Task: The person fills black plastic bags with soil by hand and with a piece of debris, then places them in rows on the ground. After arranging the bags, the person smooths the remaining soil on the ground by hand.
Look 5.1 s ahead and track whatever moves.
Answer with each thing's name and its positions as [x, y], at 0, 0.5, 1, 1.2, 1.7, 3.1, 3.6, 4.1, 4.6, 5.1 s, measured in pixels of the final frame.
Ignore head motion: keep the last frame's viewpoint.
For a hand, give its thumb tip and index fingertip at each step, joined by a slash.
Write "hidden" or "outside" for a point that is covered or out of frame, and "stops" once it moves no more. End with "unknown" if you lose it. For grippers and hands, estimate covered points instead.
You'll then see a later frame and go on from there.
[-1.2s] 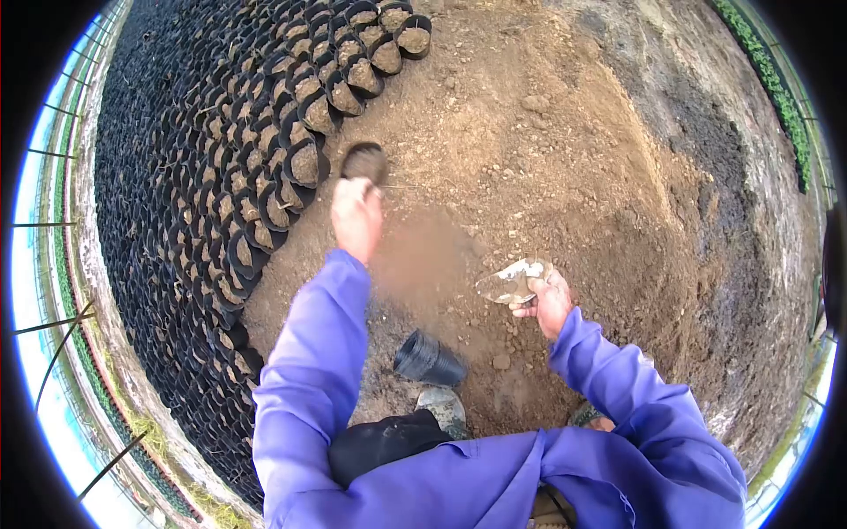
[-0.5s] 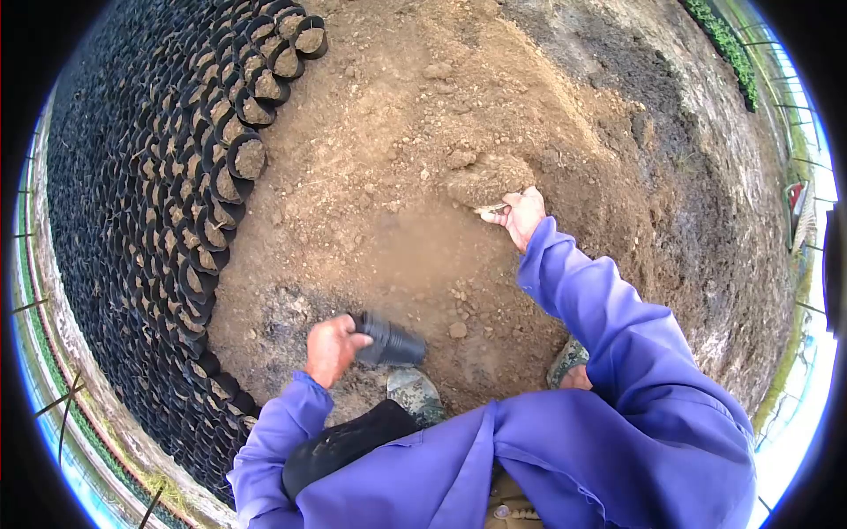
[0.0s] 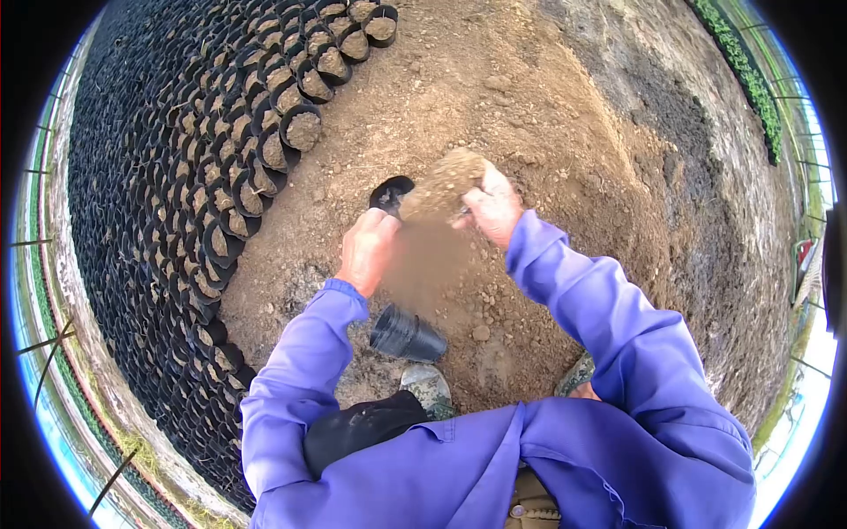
flat white debris scoop: [445, 189] [470, 191] [512, 249] [557, 235] [545, 203] [509, 244] [531, 198] [482, 190] [469, 168] [507, 188]
black plastic planting bag: [390, 197] [393, 197] [341, 104] [320, 105] stops
black plastic planting bag: hidden hidden hidden hidden [394, 323] [352, 84] [344, 90] stops
left hand: [391, 237]/[395, 231] [393, 226]/[390, 223] [355, 133]/[349, 124] [330, 123]/[323, 115] [377, 315]/[377, 309] [357, 103]/[349, 98] [392, 326]/[390, 308] [392, 235]/[395, 227] [395, 222]/[396, 216] [405, 214]/[396, 199]
right hand: [465, 192]/[452, 163] [489, 189]/[487, 166] [535, 246]/[525, 234] [561, 232]/[556, 224] [557, 205]/[562, 198] [527, 239]/[518, 231] [545, 199]/[543, 196] [497, 190]/[488, 168] [481, 171]/[478, 148] [529, 188]/[525, 182]

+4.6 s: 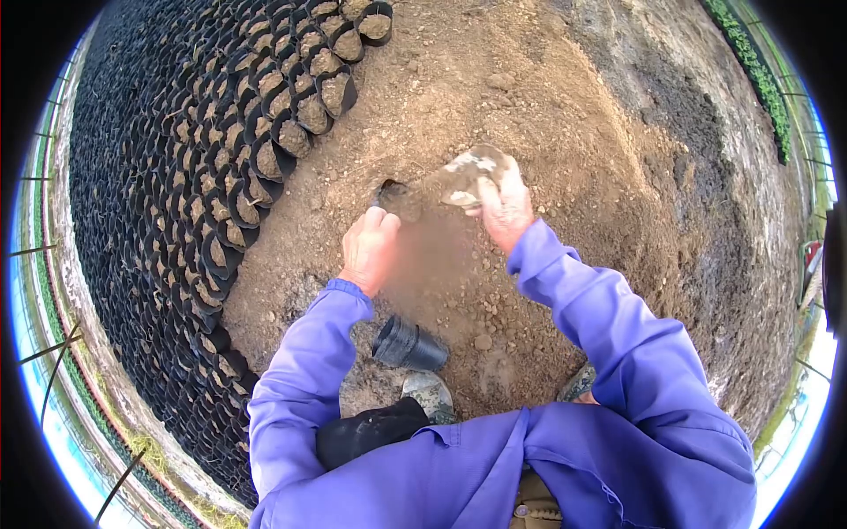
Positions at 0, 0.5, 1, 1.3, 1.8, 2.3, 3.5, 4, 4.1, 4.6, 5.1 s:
flat white debris scoop: [468, 179] [510, 194] [471, 207] [394, 201] [515, 228] [564, 261] [493, 195] [548, 184] [551, 186] [473, 218] [526, 203]
black plastic planting bag: [396, 202] [396, 201] [382, 210] [370, 205] [386, 98] [356, 71] stops
black plastic planting bag: hidden hidden hidden hidden hidden hidden hidden [388, 323] [383, 299] [422, 238] [424, 243]
left hand: [392, 234]/[393, 229] [403, 225]/[393, 210] [346, 194]/[342, 181] [382, 247]/[376, 225] [392, 120]/[388, 110] [387, 210]/[377, 182] [386, 246]/[380, 241] [393, 333]/[388, 329] [398, 321]/[401, 315] [421, 277]/[427, 269] [420, 275]/[419, 269]
right hand: [481, 182]/[478, 157] [534, 195]/[530, 187] [491, 202]/[489, 177] [422, 191]/[414, 165] [540, 220]/[534, 205] [587, 265]/[581, 263] [510, 200]/[510, 174] [563, 172]/[565, 168] [563, 175]/[568, 172] [494, 222]/[478, 192] [542, 205]/[545, 191]

